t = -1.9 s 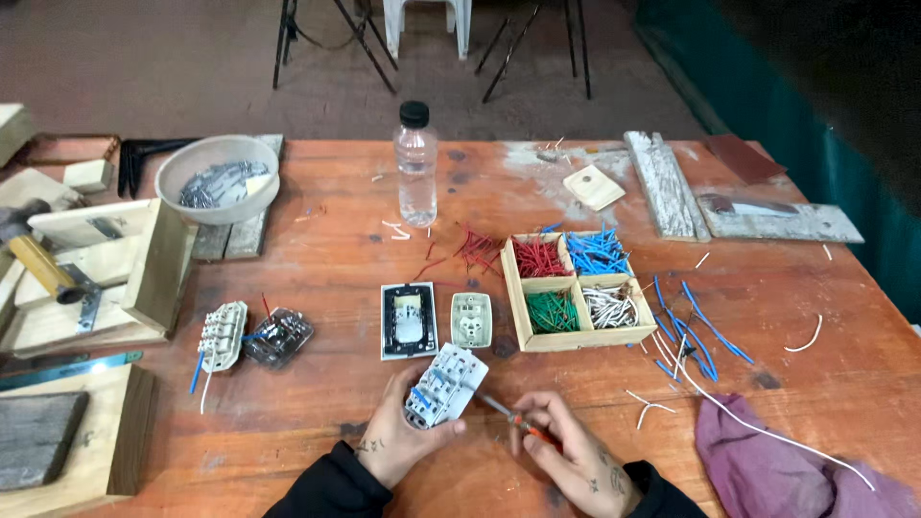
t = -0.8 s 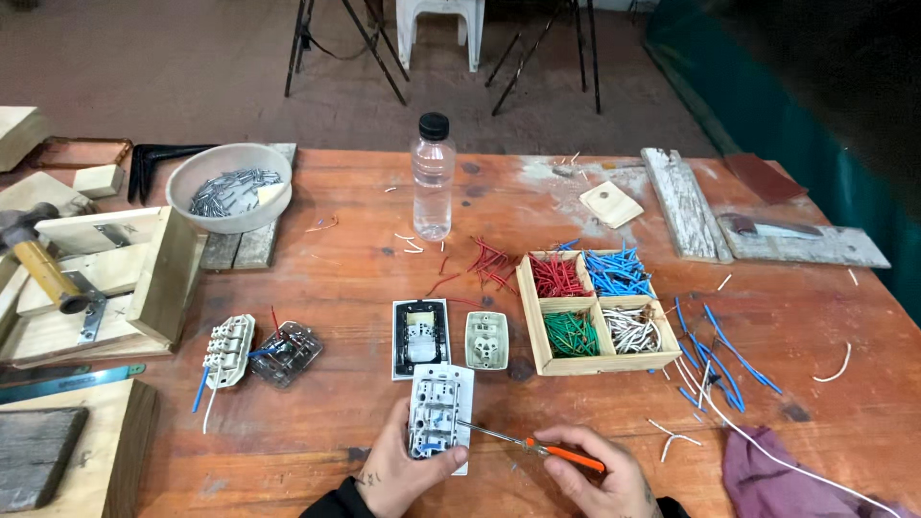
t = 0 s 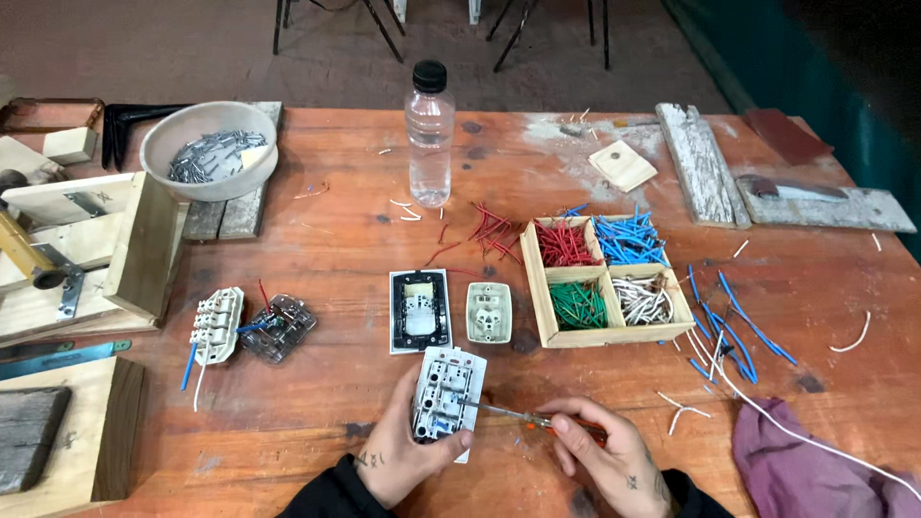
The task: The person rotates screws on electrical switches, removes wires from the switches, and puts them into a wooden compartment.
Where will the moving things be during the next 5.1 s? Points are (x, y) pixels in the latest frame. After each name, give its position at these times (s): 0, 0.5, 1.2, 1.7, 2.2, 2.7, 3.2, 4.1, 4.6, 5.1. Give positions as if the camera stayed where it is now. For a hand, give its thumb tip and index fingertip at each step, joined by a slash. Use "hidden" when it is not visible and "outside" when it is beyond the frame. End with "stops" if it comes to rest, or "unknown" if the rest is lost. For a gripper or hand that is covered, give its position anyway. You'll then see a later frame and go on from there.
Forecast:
right hand: (560, 423)/(537, 415) (561, 414)/(539, 427) (551, 436)/(554, 412) (553, 433)/(535, 411) (562, 437)/(561, 410) (584, 406)/(560, 395) (572, 426)/(557, 407) (576, 433)/(561, 420) (581, 438)/(563, 420) (599, 431)/(577, 404)

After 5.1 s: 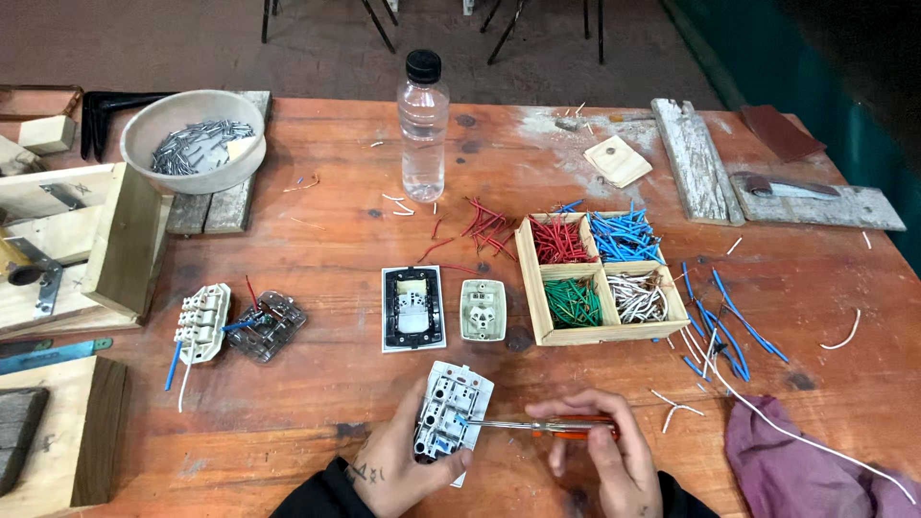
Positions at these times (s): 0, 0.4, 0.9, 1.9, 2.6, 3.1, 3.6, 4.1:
orange-handled screwdriver: (538, 426) (522, 422) (519, 420) (530, 423) (531, 428) (533, 428) (543, 424) (550, 431)
short blue wire: hidden (447, 404) (443, 399) (450, 413) (455, 415) (454, 416) (459, 419) (464, 435)
short blue wire: (442, 440) (427, 427) (425, 423) (429, 436) (434, 440) (434, 441) (439, 442) (444, 449)
left hand: (468, 455)/(443, 372) (461, 433)/(441, 367) (459, 430)/(437, 363) (463, 444)/(444, 372) (465, 449)/(448, 380) (463, 452)/(438, 373) (463, 456)/(436, 373) (463, 478)/(438, 388)
right hand: (596, 434)/(573, 406) (558, 437)/(544, 417) (551, 444)/(544, 427) (575, 440)/(554, 417) (568, 447)/(566, 433) (575, 439)/(563, 423) (576, 440)/(570, 415) (581, 432)/(569, 421)

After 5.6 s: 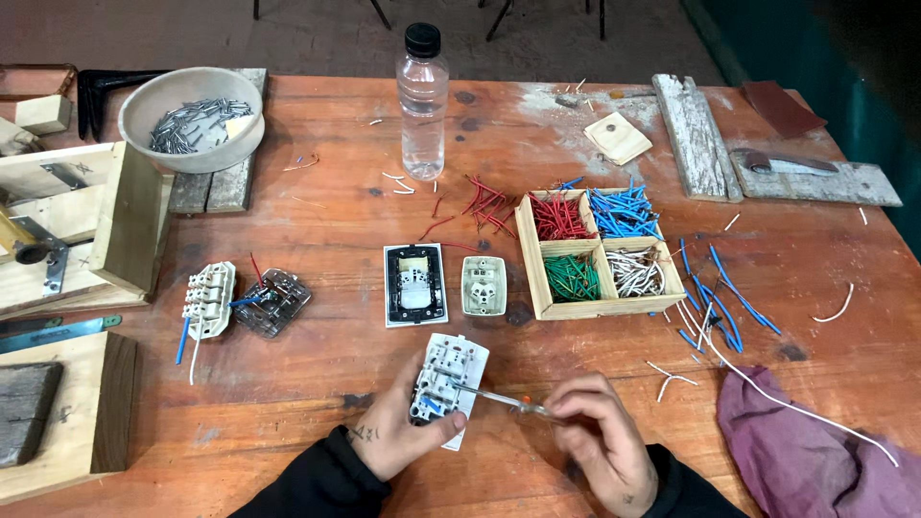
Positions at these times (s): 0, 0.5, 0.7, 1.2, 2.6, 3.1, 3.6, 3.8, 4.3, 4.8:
white triple electrical switch: (449, 383) (450, 386) (447, 383) (444, 378) (463, 393) (466, 388) (450, 376) (448, 368) (442, 366) (439, 364)
orange-handled screwdriver: (525, 404) (528, 404) (529, 401) (527, 397) hidden hidden (578, 356) (569, 357) (537, 387) (519, 393)
short blue wire: (455, 384) (456, 387) (450, 383) hidden hidden (635, 182) hidden hidden hidden hidden
short blue wire: (433, 406) (435, 411) (430, 405) (430, 399) (454, 424) (458, 420) (440, 402) (437, 395) (430, 395) (426, 394)
left hand: (462, 413)/(444, 343) (465, 421)/(453, 350) (461, 415)/(445, 346) (460, 411)/(445, 343) (477, 431)/(451, 361) (484, 428)/(451, 351) (466, 414)/(447, 355) (460, 411)/(439, 347) stops
right hand: (566, 429)/(556, 411) (580, 428)/(559, 412) (568, 422)/(558, 408) (563, 421)/(557, 398) (590, 324)/(585, 313) (633, 202)/(639, 193) (592, 342)/(595, 334) (559, 360)/(551, 335) (581, 387)/(579, 371) (556, 401)/(551, 380)

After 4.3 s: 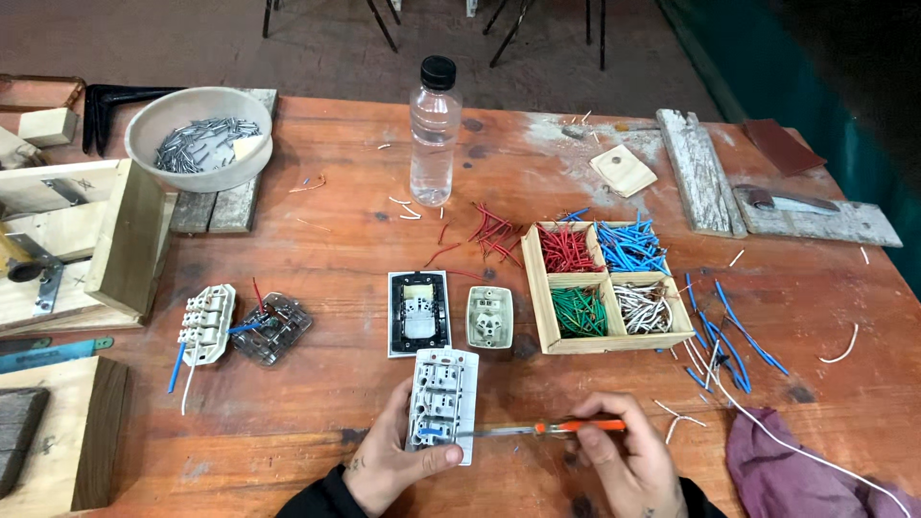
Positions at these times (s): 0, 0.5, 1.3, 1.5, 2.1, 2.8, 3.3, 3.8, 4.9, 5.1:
orange-handled screwdriver: (541, 427) (524, 435) (515, 439) (527, 446) (521, 445) (521, 450) (524, 442) (520, 442) (522, 446) (519, 438)
right hand: (588, 430)/(585, 411) (562, 445)/(556, 421) (548, 464)/(535, 445) (556, 472)/(552, 435) (565, 457)/(547, 451) (563, 458)/(545, 437) (560, 455)/(555, 435) (561, 448)/(550, 421) (572, 453)/(554, 434) (564, 456)/(546, 438)

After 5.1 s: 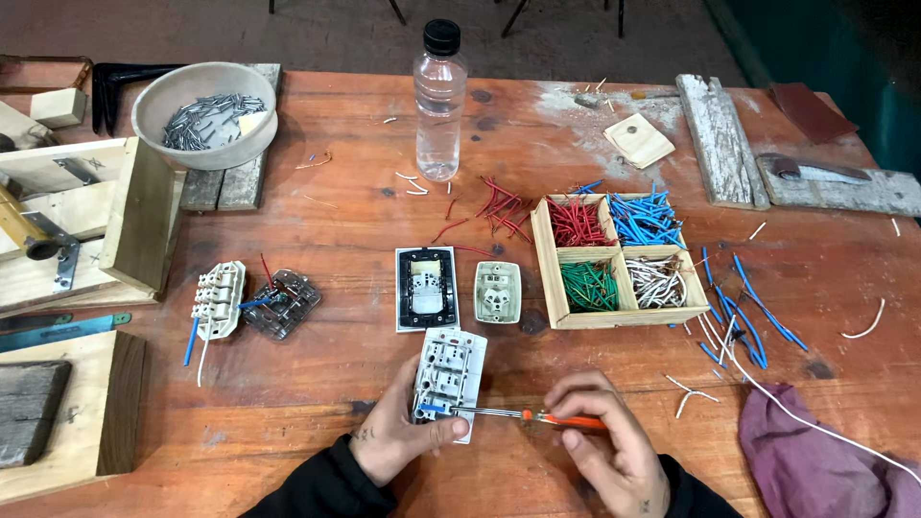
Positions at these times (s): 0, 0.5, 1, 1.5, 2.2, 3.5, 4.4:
short blue wire: (432, 409) (441, 417) (433, 410) (440, 419) (436, 407) (670, 212) hidden
right hand: (573, 432)/(555, 414) (587, 427)/(567, 410) (575, 430)/(562, 407) (579, 423)/(568, 400) (580, 423)/(568, 398) (660, 217)/(665, 211) (666, 280)/(669, 234)

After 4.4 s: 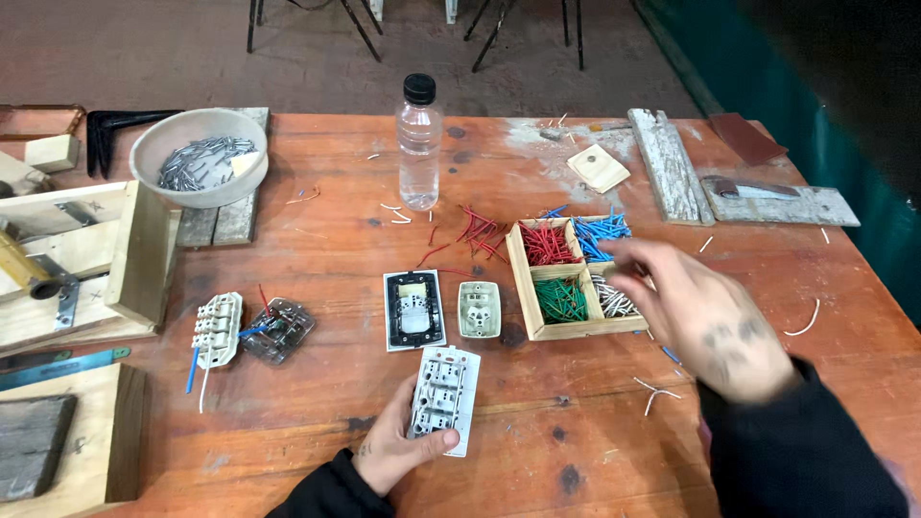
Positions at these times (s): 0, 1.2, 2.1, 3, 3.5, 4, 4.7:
orange-handled screwdriver: hidden (506, 405) (523, 428) (506, 411) stops
right hand: (619, 293)/(618, 254) (531, 416)/(519, 396) (534, 463)/(533, 419) (539, 434)/(537, 397) (552, 442)/(539, 417) (540, 439)/(527, 433) (543, 429)/(539, 414)

